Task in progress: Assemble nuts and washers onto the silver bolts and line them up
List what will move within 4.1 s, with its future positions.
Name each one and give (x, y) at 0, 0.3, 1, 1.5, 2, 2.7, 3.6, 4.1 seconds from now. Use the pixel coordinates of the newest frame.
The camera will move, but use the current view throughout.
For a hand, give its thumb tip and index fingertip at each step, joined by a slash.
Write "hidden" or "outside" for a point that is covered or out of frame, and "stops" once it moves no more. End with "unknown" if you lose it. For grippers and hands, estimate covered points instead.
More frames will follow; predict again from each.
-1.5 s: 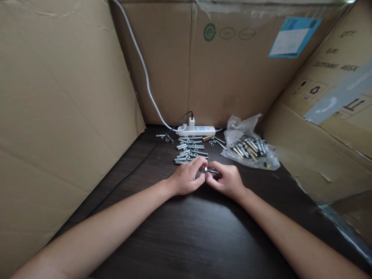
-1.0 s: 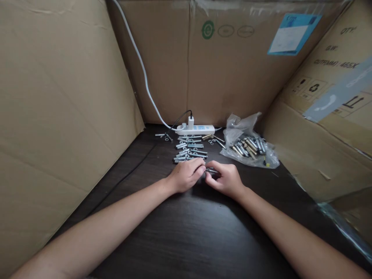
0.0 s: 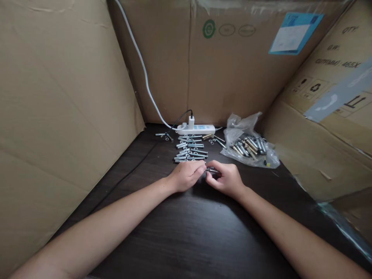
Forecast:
silver bolt: (212, 170) (213, 170) (212, 170) (213, 170) (220, 158) (214, 164) (212, 165) (211, 167)
silver metal sleeve: (214, 171) (214, 171) (214, 171) (215, 171) (222, 158) (216, 165) (214, 165) (213, 167)
left hand: (205, 168)/(203, 174) (204, 173)/(206, 167) (204, 168)/(206, 167) (203, 167)/(203, 168) (204, 159)/(203, 171) (203, 159)/(201, 173) (204, 161)/(202, 171) (203, 163)/(201, 172)
right hand: (208, 174)/(206, 171) (208, 173)/(206, 170) (208, 173)/(206, 170) (208, 173)/(207, 170) (215, 162)/(214, 158) (210, 169)/(206, 163) (209, 169)/(205, 163) (206, 170)/(203, 164)

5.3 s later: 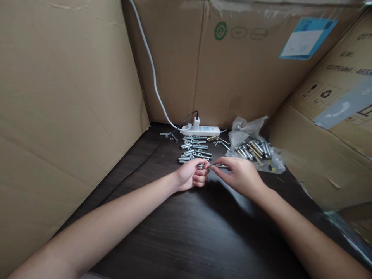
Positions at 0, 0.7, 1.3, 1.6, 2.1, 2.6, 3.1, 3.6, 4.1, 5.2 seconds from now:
silver bolt: (220, 166) (214, 167) (220, 166) (224, 162) (227, 156) (224, 154) (227, 149) (227, 149) (226, 143) (226, 143)
silver metal sleeve: (222, 166) (216, 167) (213, 165) (216, 162) (219, 170) (221, 178) (222, 181) (223, 179) (221, 147) (230, 148)
left hand: (208, 162)/(206, 168) (209, 161)/(207, 172) (214, 164)/(210, 171) (211, 163)/(208, 166) (215, 172)/(212, 173) (217, 179)/(213, 181) (217, 180)/(213, 182) (217, 179)/(215, 181) (213, 144)/(210, 144) (227, 150)/(226, 150)
right hand: (214, 167)/(215, 167) (215, 169)/(215, 171) (215, 168)/(214, 169) (226, 161)/(227, 169) (229, 159)/(228, 158) (231, 159)/(230, 158) (229, 160)/(226, 156) (237, 158)/(229, 154) stops

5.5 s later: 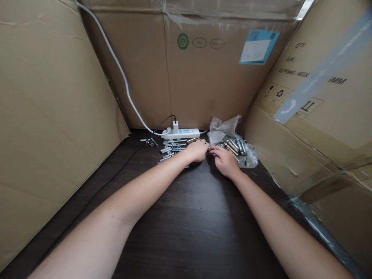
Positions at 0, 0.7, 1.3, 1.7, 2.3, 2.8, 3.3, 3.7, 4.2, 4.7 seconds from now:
silver metal sleeve: (210, 148) (202, 149) stops
silver bolt with sleeve: hidden hidden hidden hidden (232, 147) (187, 161) (185, 166) stops
silver hex nut: hidden hidden hidden hidden hidden (180, 162) (183, 166) stops
left hand: (204, 152)/(207, 150) (175, 170)/(180, 174) (169, 170)/(173, 174) (177, 181)/(182, 185) (178, 179)/(183, 183) (180, 167)/(182, 160) (181, 171)/(185, 163) stops
right hand: (217, 157)/(208, 154) (233, 150)/(230, 149) (228, 158)/(231, 158) (226, 158)/(230, 160) (231, 148)/(233, 148) (193, 160)/(194, 161) (188, 169)/(186, 171) (188, 172)/(189, 177) stops

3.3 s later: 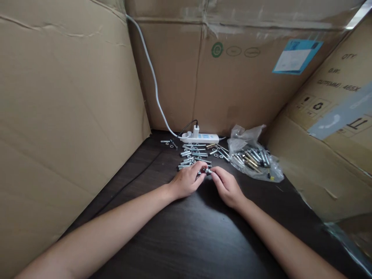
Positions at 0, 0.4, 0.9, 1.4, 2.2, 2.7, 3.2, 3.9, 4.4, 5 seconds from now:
silver bolt with sleeve: (209, 171) (212, 175) (211, 174) (210, 174) (210, 175) (213, 177) (214, 179) stops
left hand: (205, 175)/(208, 168) (205, 176)/(209, 170) (205, 175)/(209, 170) (205, 175)/(208, 171) (203, 172)/(204, 175) (203, 178)/(208, 175) (207, 178)/(205, 182) (205, 181)/(209, 178) stops
right hand: (213, 174)/(209, 176) (211, 177)/(212, 183) (211, 177)/(213, 183) (211, 177)/(211, 183) (210, 180)/(208, 178) (210, 180)/(207, 174) (210, 183)/(208, 177) (211, 183)/(210, 177) stops

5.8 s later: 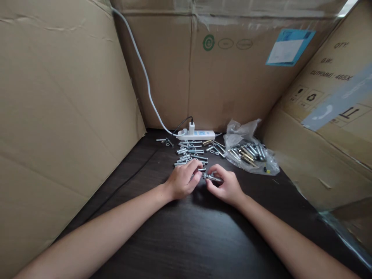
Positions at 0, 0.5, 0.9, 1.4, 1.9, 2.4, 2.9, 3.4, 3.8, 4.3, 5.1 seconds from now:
left hand: (201, 174)/(204, 173) (201, 181)/(205, 180) (202, 180)/(202, 182) (204, 179)/(206, 177) (203, 181)/(207, 177) (204, 177)/(205, 177) (202, 181)/(206, 176) (204, 179)/(206, 173) (203, 180)/(207, 175) (202, 176)/(206, 173) (201, 179)/(203, 176)

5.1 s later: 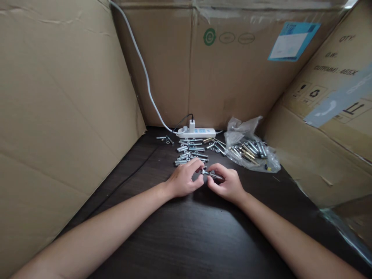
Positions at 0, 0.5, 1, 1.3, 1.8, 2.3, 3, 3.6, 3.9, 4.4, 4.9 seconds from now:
silver bolt with sleeve: (214, 175) (220, 168) (216, 174) (216, 176) (216, 175) (214, 175) (216, 179) (217, 177) (216, 176) (216, 174) (215, 172)
silver hex nut: (203, 171) (206, 190) stops
left hand: (201, 176)/(203, 173) (205, 195)/(207, 190) (207, 179)/(209, 172) (207, 180)/(209, 175) (206, 180)/(209, 175) (205, 180)/(206, 176) (208, 185)/(209, 180) (208, 181)/(210, 180) (207, 180)/(209, 176) (207, 180)/(209, 174) (208, 177)/(207, 171)
right hand: (209, 178)/(209, 174) (214, 170)/(214, 168) (210, 177)/(211, 176) (210, 178)/(209, 178) (210, 177)/(208, 177) (209, 177)/(207, 177) (210, 181)/(209, 184) (210, 177)/(212, 182) (211, 176)/(211, 179) (209, 178)/(210, 176) (213, 173)/(213, 174)

